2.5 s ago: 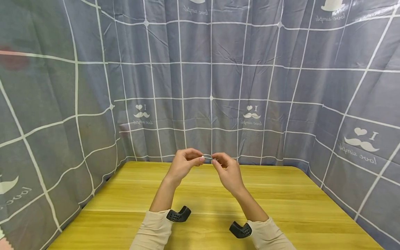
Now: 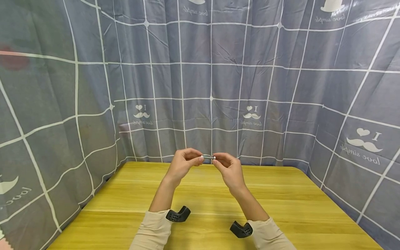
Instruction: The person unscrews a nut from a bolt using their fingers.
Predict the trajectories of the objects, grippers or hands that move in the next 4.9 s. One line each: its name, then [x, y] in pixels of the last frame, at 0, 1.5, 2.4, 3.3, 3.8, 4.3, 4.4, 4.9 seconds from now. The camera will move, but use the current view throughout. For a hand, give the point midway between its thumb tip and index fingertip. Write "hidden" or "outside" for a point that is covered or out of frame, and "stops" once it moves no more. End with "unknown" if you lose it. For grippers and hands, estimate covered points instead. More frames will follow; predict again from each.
silver metal bolt: [206, 157] [206, 157] [206, 157] [206, 157] [207, 162] [199, 173] [198, 176] [194, 186]
small metal nut: [214, 158] [215, 157] [213, 158] [214, 158] [216, 162] [234, 174] [237, 178] [239, 185]
left hand: [202, 158] [201, 158] [201, 158] [200, 158] [201, 162] [193, 173] [191, 177] [188, 186]
right hand: [210, 159] [211, 159] [211, 159] [210, 158] [213, 162] [232, 175] [234, 178] [236, 187]

